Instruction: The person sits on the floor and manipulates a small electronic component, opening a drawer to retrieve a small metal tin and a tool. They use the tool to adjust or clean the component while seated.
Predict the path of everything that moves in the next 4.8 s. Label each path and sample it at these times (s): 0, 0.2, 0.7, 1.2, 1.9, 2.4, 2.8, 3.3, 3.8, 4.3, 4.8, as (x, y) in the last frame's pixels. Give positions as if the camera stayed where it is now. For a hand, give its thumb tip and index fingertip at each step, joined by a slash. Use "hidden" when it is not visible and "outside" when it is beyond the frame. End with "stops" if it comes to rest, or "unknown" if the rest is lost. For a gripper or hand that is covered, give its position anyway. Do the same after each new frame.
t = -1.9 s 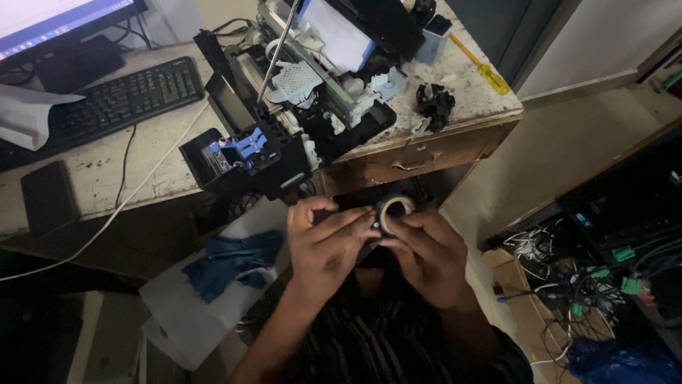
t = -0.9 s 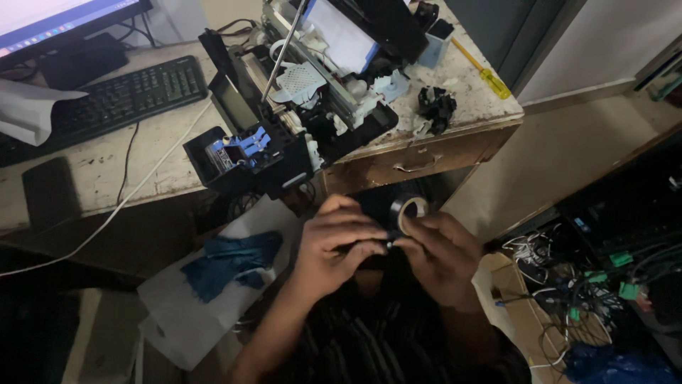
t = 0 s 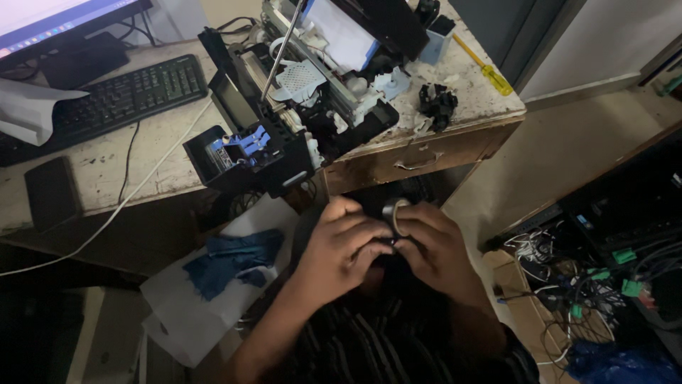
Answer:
roll of black tape: (397, 217) (392, 219) (389, 220) (388, 234) (404, 280) (417, 303) (410, 256) (412, 252) (407, 258) (413, 290) (445, 323)
small black component: (390, 242) (384, 244) (378, 243) (379, 260) hidden hidden (386, 278) (395, 276) (392, 276) (391, 285) (389, 295)
left hand: (389, 250)/(385, 233) (382, 254)/(382, 234) (383, 257)/(374, 237) (376, 271)/(378, 249) (374, 286)/(370, 293) (378, 292)/(367, 318) (385, 281)/(384, 270) (396, 286)/(392, 267) (388, 286)/(382, 271) (383, 338)/(380, 319) (394, 361)/(382, 338)
right hand: (394, 240)/(393, 221) (392, 243)/(386, 228) (387, 241)/(387, 228) (391, 258)/(387, 245) (407, 312)/(407, 293) (422, 337)/(421, 314) (410, 280)/(416, 269) (407, 274)/(413, 263) (403, 281)/(410, 269) (410, 323)/(415, 309) (439, 358)/(448, 355)

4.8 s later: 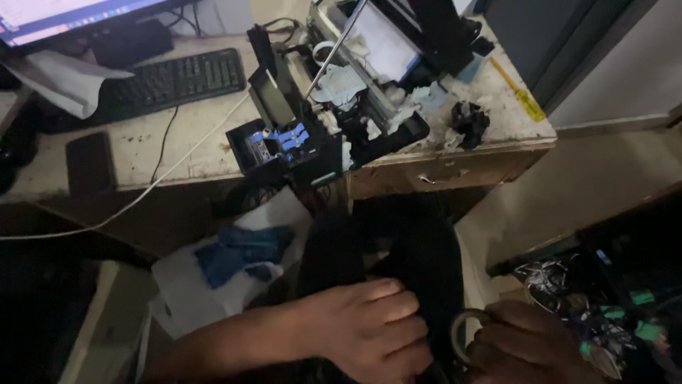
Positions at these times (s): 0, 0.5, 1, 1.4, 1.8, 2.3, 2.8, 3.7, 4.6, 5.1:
roll of black tape: (471, 336) (468, 297) (455, 275) (451, 272) (453, 296) (476, 343) (299, 223) (200, 156) (229, 151) (229, 151)
small black component: (417, 301) (416, 312) (421, 297) (425, 296) hidden hidden hidden (235, 205) (341, 236) (370, 253)
left hand: (422, 366)/(411, 342) (418, 319)/(422, 305) (421, 310)/(428, 288) (423, 309)/(424, 291) (408, 315)/(409, 305) (388, 326)/(393, 342) (302, 264)/(310, 256) (242, 212)/(228, 199) (342, 242)/(333, 226) (373, 257)/(359, 243)
right hand: (462, 370)/(472, 368) (467, 323)/(475, 314) (441, 298)/(458, 285) (439, 299)/(453, 286) (435, 317)/(456, 314) (455, 362)/(484, 352) (433, 322)/(438, 309) (205, 168)/(192, 149) (352, 241)/(349, 223) (382, 260)/(381, 246)

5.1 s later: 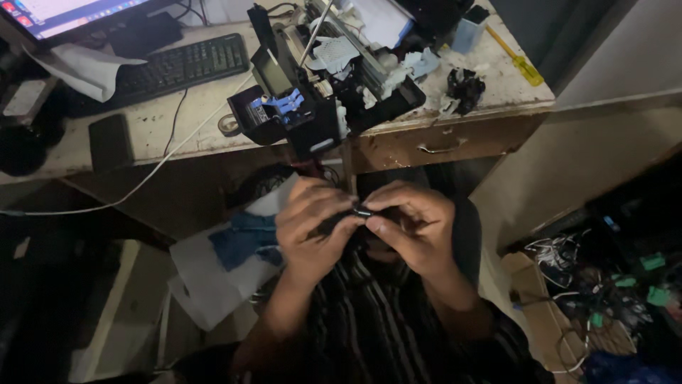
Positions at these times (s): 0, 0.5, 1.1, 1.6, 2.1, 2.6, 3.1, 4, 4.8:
small black component: (361, 212) (372, 201) (372, 201) (373, 191) (368, 151) (380, 149) (380, 148) (378, 175) (380, 192)
left hand: (363, 215)/(350, 201) (366, 203)/(364, 195) (366, 201)/(366, 198) (368, 190)/(367, 184) (359, 151)/(358, 144) (368, 151)/(375, 147) (375, 157)/(371, 149) (371, 176)/(371, 178) (370, 193)/(368, 192)
right hand: (374, 219)/(373, 206) (384, 204)/(386, 193) (375, 204)/(380, 192) (378, 196)/(382, 185) (374, 154)/(379, 141) (387, 153)/(382, 145) (389, 153)/(385, 146) (379, 180)/(386, 164) (382, 200)/(389, 183)

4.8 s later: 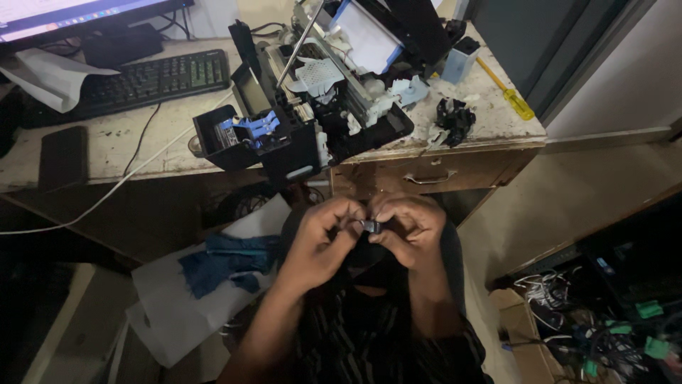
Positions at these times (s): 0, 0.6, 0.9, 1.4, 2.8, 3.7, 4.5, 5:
small black component: (371, 226) (365, 209) (362, 202) (349, 197) (340, 208) (353, 206) (343, 198) (378, 187)
wooden drawer: (424, 173) (424, 173) (424, 173) (424, 173) (424, 173) (424, 173) (455, 197) (457, 227)
left hand: (360, 227)/(358, 226) (358, 217)/(353, 208) (361, 214)/(356, 204) (373, 218)/(340, 207) (334, 208)/(328, 188) (348, 209)/(345, 198) (343, 205)/(343, 190) (375, 195)/(377, 182)
right hand: (373, 236)/(381, 217) (370, 209)/(374, 196) (371, 208)/(373, 193) (368, 209)/(363, 193) (393, 248)/(463, 192) (359, 217)/(365, 189) (430, 245)/(438, 232) (500, 170)/(502, 162)

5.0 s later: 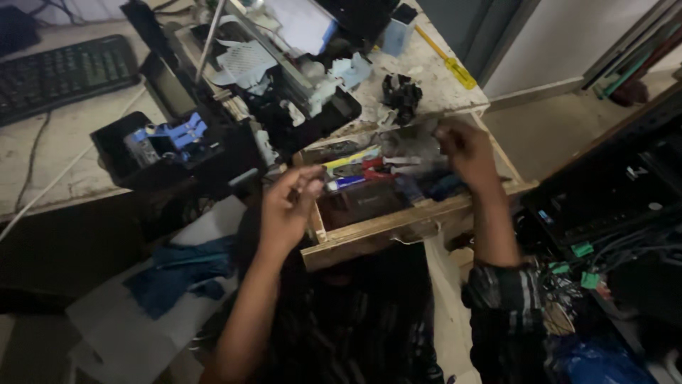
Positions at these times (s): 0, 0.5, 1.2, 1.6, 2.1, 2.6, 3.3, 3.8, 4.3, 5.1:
small black component: (321, 177) (325, 172) (325, 178) (326, 180) (325, 179) (327, 183) (330, 191) (305, 188) (312, 217) (313, 223)
clear plastic bag with small white tubes: (413, 153) (407, 152) (409, 158) (413, 160) (415, 159) (420, 159) (409, 164) (415, 164) (410, 184) (410, 184)
left hand: (319, 186)/(319, 172) (323, 178)/(322, 168) (323, 177)/(320, 166) (326, 183)/(323, 170) (326, 186)/(323, 172) (327, 187)/(323, 175) (331, 195)/(327, 184) (310, 191)/(304, 184) (313, 218)/(305, 213) (311, 229)/(306, 222)
right hand: (438, 146)/(439, 139) (439, 158)/(429, 140) (518, 116)/(430, 108) (399, 155)/(381, 170) (490, 157)/(484, 101) (390, 176)/(393, 161) (430, 152)/(421, 143) (459, 140)/(444, 131) (452, 159)/(439, 160) (473, 172)/(470, 163)

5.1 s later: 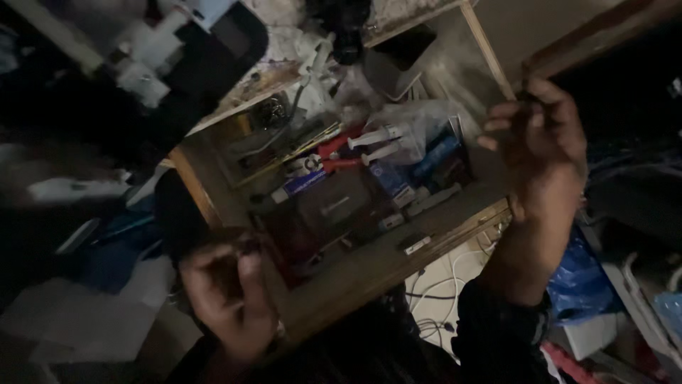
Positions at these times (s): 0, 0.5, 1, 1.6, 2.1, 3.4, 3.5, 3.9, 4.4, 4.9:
small black component: (248, 245) (258, 260) (233, 249) (246, 226) (239, 229) (218, 236) (225, 234) (219, 238) (222, 234) (221, 223)
clear plastic bag with small white tubes: (405, 132) (405, 132) (413, 149) (408, 125) (495, 52) (401, 162) stops
small metal tin: (400, 62) (400, 62) (400, 62) (400, 62) (400, 62) (400, 62) (400, 62) (432, 72) (498, 31) (456, 51)
left hand: (245, 256)/(234, 248) (257, 264)/(230, 254) (237, 253)/(202, 240) (253, 233)/(229, 218) (245, 234)/(221, 219) (228, 242)/(188, 231) (230, 240)/(192, 231) (227, 244)/(194, 237) (231, 241)/(194, 236) (228, 230)/(198, 219)
right hand: (536, 117)/(529, 91) (565, 129)/(558, 104) (424, 184)/(405, 153) (434, 146)/(431, 109) (547, 4)/(555, 3) (487, 45)/(486, 30) (484, 53)/(471, 25) (461, 84)/(467, 61) (547, 34)/(556, 13) (515, 63)/(504, 41)

